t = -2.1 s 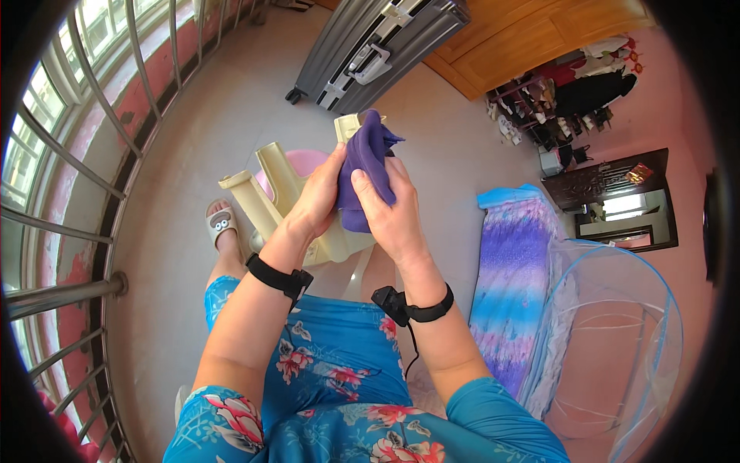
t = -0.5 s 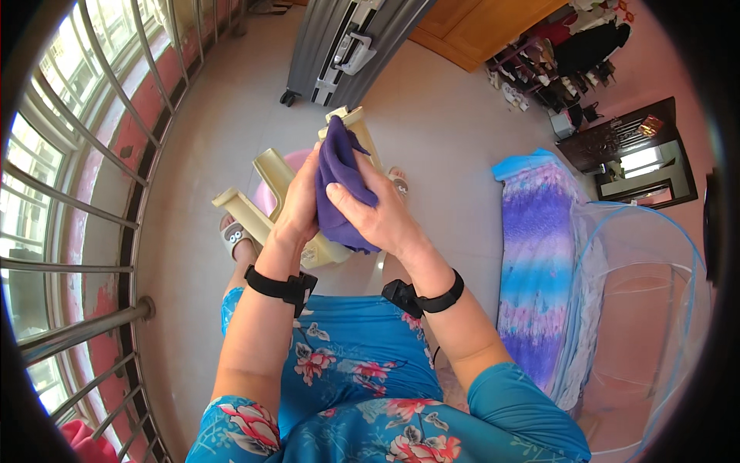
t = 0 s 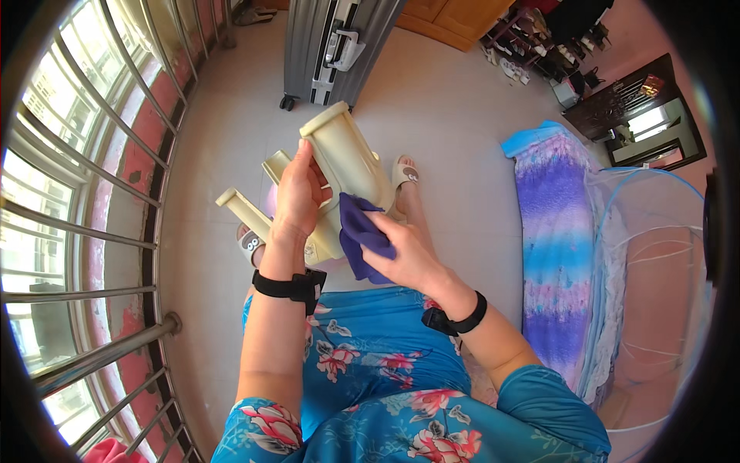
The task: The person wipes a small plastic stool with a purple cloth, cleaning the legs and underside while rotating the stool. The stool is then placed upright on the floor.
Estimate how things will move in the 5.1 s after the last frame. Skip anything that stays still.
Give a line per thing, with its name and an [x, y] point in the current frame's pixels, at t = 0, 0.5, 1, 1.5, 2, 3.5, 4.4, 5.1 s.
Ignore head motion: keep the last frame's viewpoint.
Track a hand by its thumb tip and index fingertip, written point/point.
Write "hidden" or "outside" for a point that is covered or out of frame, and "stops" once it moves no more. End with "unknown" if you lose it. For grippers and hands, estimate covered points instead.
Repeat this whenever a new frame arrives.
small cream plastic stool: [335, 197] [329, 210] [328, 196] [334, 195] [333, 192] [325, 156] [332, 188] [335, 184]
purple cloth: [362, 235] [341, 150] [383, 214] [500, 203] [541, 125] [333, 185] [345, 129] [370, 134]
left hand: [302, 139]/[331, 144] [290, 139]/[314, 151] [288, 144]/[314, 145] [301, 148]/[319, 158] [302, 142]/[317, 140] [273, 129]/[301, 116] [291, 133]/[299, 126] [296, 132]/[308, 131]
right hand: [362, 241]/[360, 207] [343, 169]/[346, 138] [382, 224]/[382, 203] [516, 195]/[499, 168] [574, 128]/[519, 80] [343, 188]/[341, 161] [351, 138]/[357, 121] [372, 125]/[373, 115]

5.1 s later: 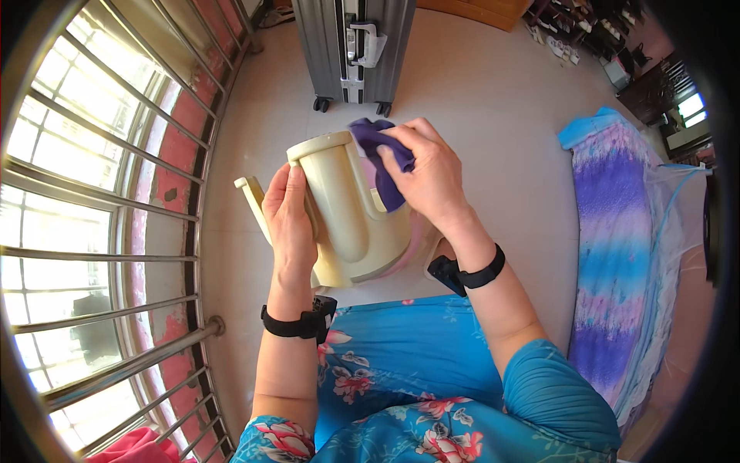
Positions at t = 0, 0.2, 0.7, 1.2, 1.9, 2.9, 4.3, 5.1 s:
small cream plastic stool: [345, 218] [346, 215] [347, 249] [354, 202] [355, 204] [357, 209] [349, 164] [358, 169]
purple cloth: [382, 156] [383, 131] [357, 180] [362, 201] [273, 200] [316, 213] [358, 233] [361, 237]
left hand: [294, 165]/[311, 159] [300, 165]/[314, 154] [287, 165]/[313, 142] [336, 181]/[330, 149] [253, 181]/[225, 163] [315, 175]/[308, 163] [349, 192]/[319, 171] [345, 191]/[321, 158]
right hand: [382, 146]/[383, 133] [382, 134]/[389, 110] [393, 123]/[375, 140] [396, 129]/[360, 151] [365, 144]/[369, 160] [366, 166]/[381, 173] [358, 164]/[371, 169] [367, 167]/[378, 171]

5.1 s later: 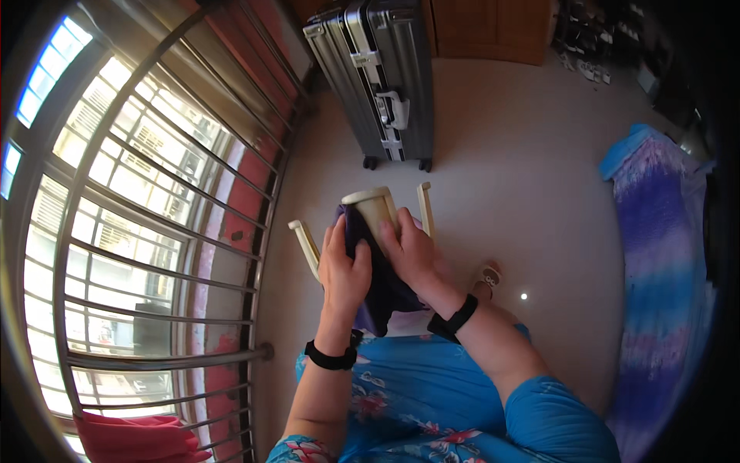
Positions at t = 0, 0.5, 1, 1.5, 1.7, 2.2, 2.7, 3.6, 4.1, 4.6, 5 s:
small cream plastic stool: [375, 222] [378, 240] [380, 246] [389, 250] [390, 250] [417, 253] [400, 268] stops
purple cloth: [373, 275] [371, 278] [352, 274] [350, 249] [352, 251] [374, 270] [349, 266] [361, 277] [364, 279] stops
left hand: [360, 239]/[344, 214] [359, 256]/[352, 224] [371, 290]/[362, 254] [380, 271]/[376, 238] [372, 279]/[370, 247] [370, 284]/[366, 254] [369, 281]/[366, 250] [351, 211]/[346, 203] [341, 218]/[347, 217] [355, 218]/[359, 215] [357, 232]/[349, 218]
right hand: [379, 221]/[393, 224] [383, 215]/[398, 221] [384, 204]/[397, 217] [387, 195]/[400, 208] [392, 192]/[399, 204] [431, 179]/[413, 196] [413, 190]/[398, 209] [377, 244]/[392, 191] [373, 244]/[391, 190] [376, 229]/[393, 189] [393, 207]/[400, 188]

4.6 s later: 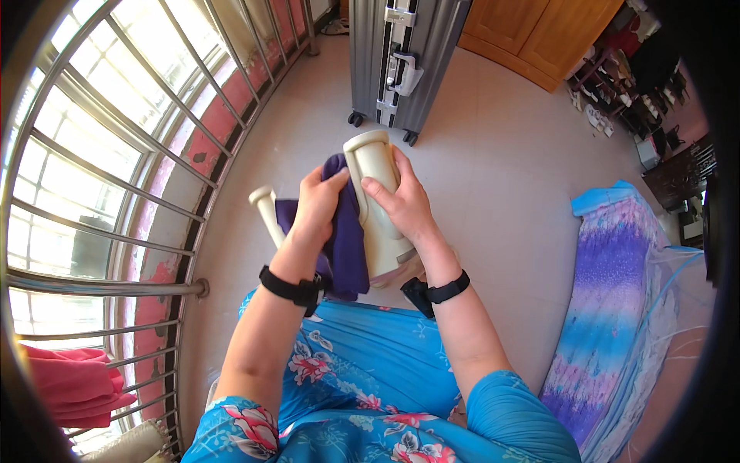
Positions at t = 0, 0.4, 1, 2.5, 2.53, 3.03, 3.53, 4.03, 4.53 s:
small cream plastic stool: [372, 229] [371, 226] [376, 225] [346, 204] [345, 205] [333, 214] [343, 213] [336, 219] [338, 207]
purple cloth: [341, 231] [342, 226] [340, 215] [348, 205] [348, 206] [353, 219] [432, 166] [375, 189] [376, 187]
left hand: [344, 162]/[347, 161] [345, 177]/[339, 160] [365, 216]/[362, 188] [339, 220]/[345, 189] [340, 222]/[347, 191] [350, 222]/[338, 173] [351, 217]/[328, 177] [342, 202]/[335, 194] [339, 199]/[334, 189]
right hand: [365, 179]/[390, 145] [386, 163]/[396, 147] [380, 172]/[389, 157] [380, 188]/[387, 157] [380, 187]/[387, 156] [357, 237]/[358, 190] [488, 152]/[479, 140] [360, 213]/[358, 191] [372, 210]/[374, 191]

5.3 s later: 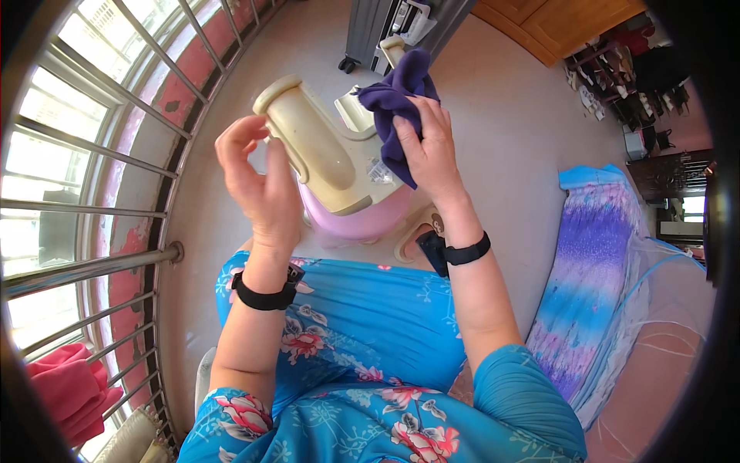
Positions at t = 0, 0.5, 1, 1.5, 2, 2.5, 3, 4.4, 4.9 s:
small cream plastic stool: [341, 162] [337, 157] [344, 163] [355, 158] [347, 181] [354, 169] [357, 191] stops
purple cloth: [399, 106] [394, 120] [411, 126] [414, 149] [364, 171] [378, 185] [350, 144] [382, 177] [382, 174]
left hand: [278, 142]/[263, 113] [296, 116]/[315, 123] [325, 124]/[337, 131] [327, 131]/[343, 130] [314, 145]/[339, 142] [325, 141]/[350, 139] [326, 144]/[350, 146] [334, 141]/[356, 145] [334, 141]/[357, 148]
right hand: [392, 120]/[396, 100] [389, 140]/[394, 118] [367, 124]/[362, 100] [397, 210]/[393, 189] [349, 205]/[342, 177] [379, 228]/[365, 210] [352, 137]/[356, 120] [368, 186]/[384, 154] [376, 154]/[400, 135]

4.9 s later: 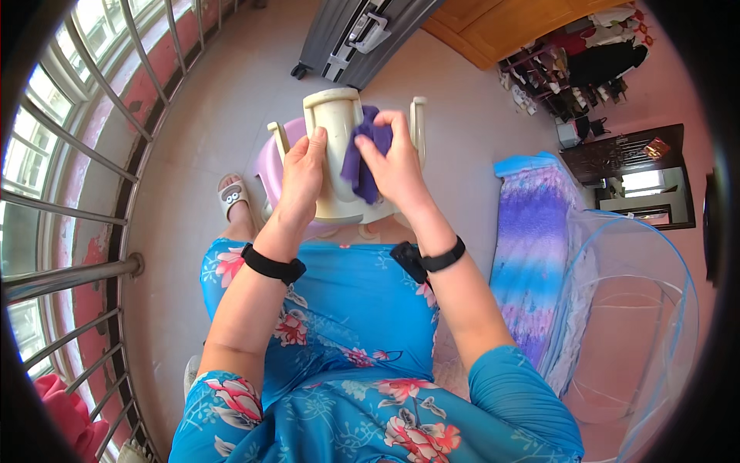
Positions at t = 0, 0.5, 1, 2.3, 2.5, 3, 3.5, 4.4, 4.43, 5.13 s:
small cream plastic stool: [340, 168] [356, 177] [360, 183] [362, 195] [367, 191] [363, 186] [357, 176] [360, 181] stops
purple cloth: [364, 154] [382, 120] [363, 108] [344, 131] [357, 117] [396, 133] [391, 158] [380, 121] [382, 122] [396, 133]
left hand: [322, 127]/[338, 135] [341, 134]/[353, 145] [350, 142]/[353, 151] [359, 159]/[356, 134] [365, 166]/[359, 163] [360, 146]/[361, 149] [351, 142]/[354, 143] [357, 143]/[360, 140] stops
right hand: [360, 138]/[379, 122] [383, 111]/[408, 101] [373, 92]/[379, 83] [351, 115]/[364, 93] [371, 99]/[389, 91] [387, 122]/[394, 104] [384, 142]/[381, 134] [365, 121]/[383, 96] [365, 122]/[381, 97] [386, 121]/[388, 111]

